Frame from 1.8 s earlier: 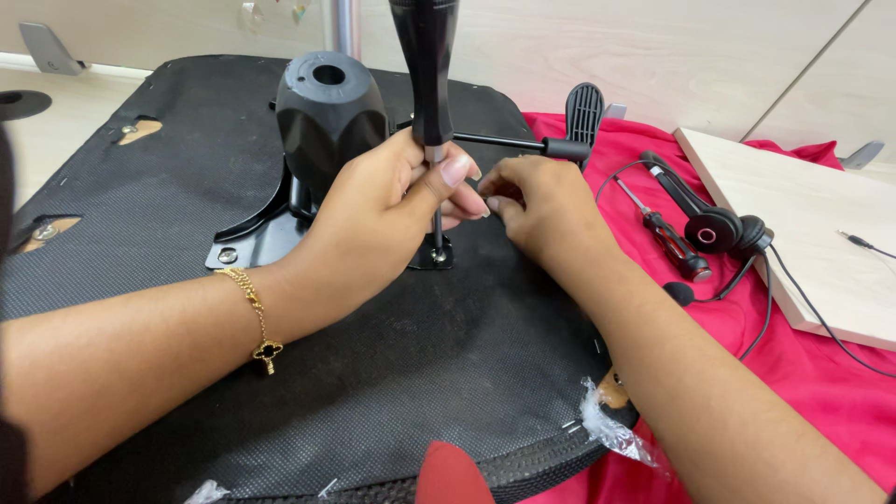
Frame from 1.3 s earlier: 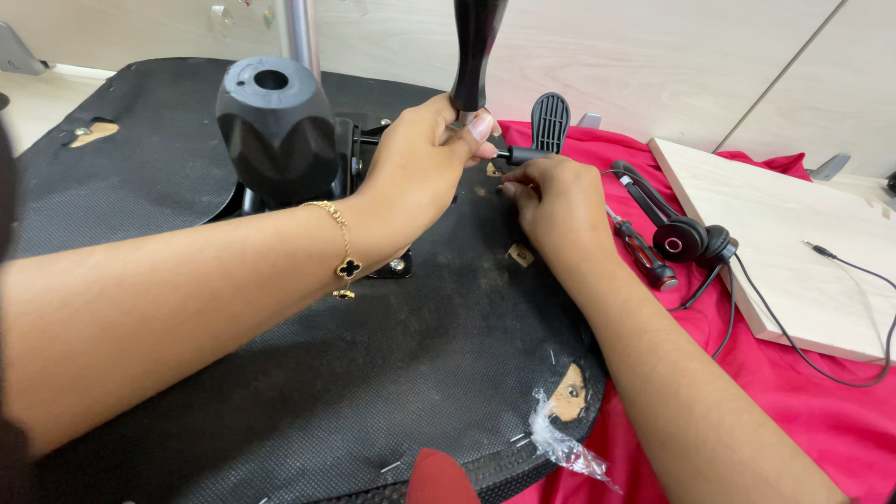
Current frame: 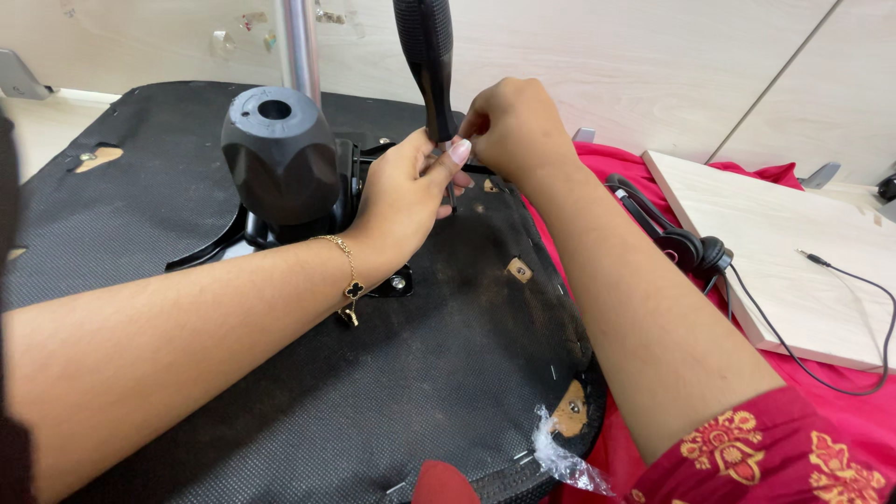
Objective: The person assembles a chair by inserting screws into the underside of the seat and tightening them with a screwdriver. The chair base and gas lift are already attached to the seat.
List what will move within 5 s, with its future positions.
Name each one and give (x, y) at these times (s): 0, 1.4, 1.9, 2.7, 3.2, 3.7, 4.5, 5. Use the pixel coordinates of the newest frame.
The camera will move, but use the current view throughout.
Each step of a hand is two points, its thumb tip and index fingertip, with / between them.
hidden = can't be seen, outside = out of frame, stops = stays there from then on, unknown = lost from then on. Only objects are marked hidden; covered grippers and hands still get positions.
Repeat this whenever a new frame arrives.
large black-handled screwdriver: (438, 105) (478, 73) (476, 39) (471, 73) (464, 77) (469, 79) (467, 69) (466, 68)
left hand: (465, 143)/(466, 156) (485, 94)/(486, 87) (488, 74)/(485, 62) (489, 79)/(481, 76) (486, 76)/(475, 85) (492, 82)/(480, 97) (493, 90)/(478, 114) (492, 90)/(476, 117)
right hand: (469, 141)/(471, 129) (500, 157)/(503, 153) (487, 171)/(501, 164) (485, 172)/(493, 159) (481, 171)/(499, 156) (479, 169)/(501, 156) stops

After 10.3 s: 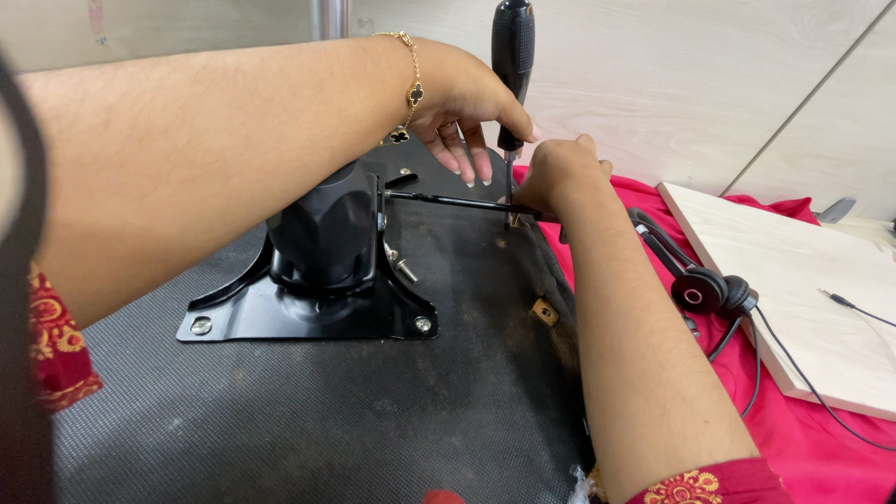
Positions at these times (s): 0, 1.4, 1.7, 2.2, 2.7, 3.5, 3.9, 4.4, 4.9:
right hand: (514, 209)/(542, 199) (514, 206)/(539, 183) (518, 211)/(542, 191) (517, 214)/(539, 188) (513, 209)/(542, 182) (520, 219)/(537, 193) (514, 212)/(541, 185) (513, 211)/(541, 188) (509, 214)/(531, 179)

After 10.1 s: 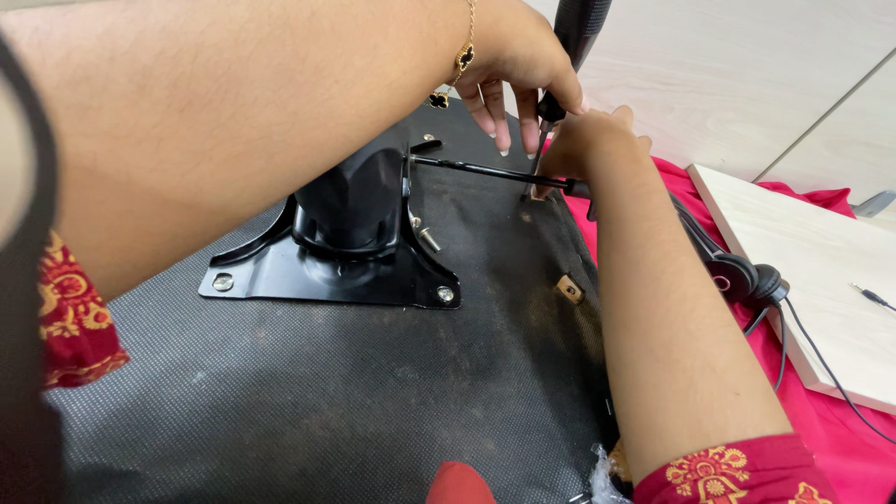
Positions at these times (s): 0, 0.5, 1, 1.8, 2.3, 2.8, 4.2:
left hand: (580, 110)/(547, 121) (580, 110)/(557, 110) (581, 110)/(560, 111) (580, 110)/(556, 112) (581, 113)/(557, 115) (579, 114)/(557, 118) (588, 81)/(566, 112)
right hand: (537, 197)/(555, 154) (543, 186)/(559, 160) (541, 190)/(560, 156) (540, 191)/(558, 158) (537, 192)/(553, 163) (541, 187)/(558, 154) (542, 188)/(562, 174)

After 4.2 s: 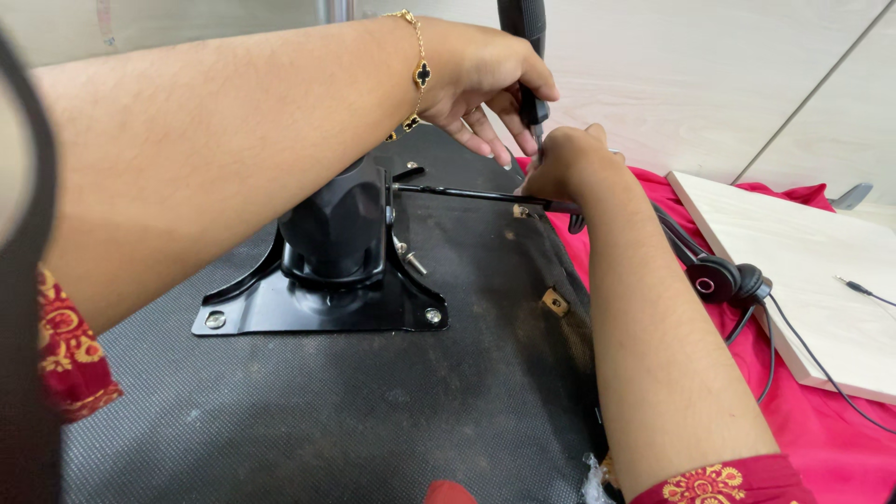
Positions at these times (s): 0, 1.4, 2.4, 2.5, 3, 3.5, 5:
left hand: (553, 96)/(537, 125) (544, 109)/(527, 73) (561, 90)/(528, 67) (557, 93)/(528, 64) (538, 101)/(527, 95) (542, 109)/(526, 97) (534, 97)/(526, 77)
right hand: (522, 198)/(540, 184) (509, 187)/(522, 177) (512, 175)/(530, 172) (513, 176)/(527, 170) (511, 177)/(524, 168) (507, 176)/(528, 169) (513, 175)/(512, 163)

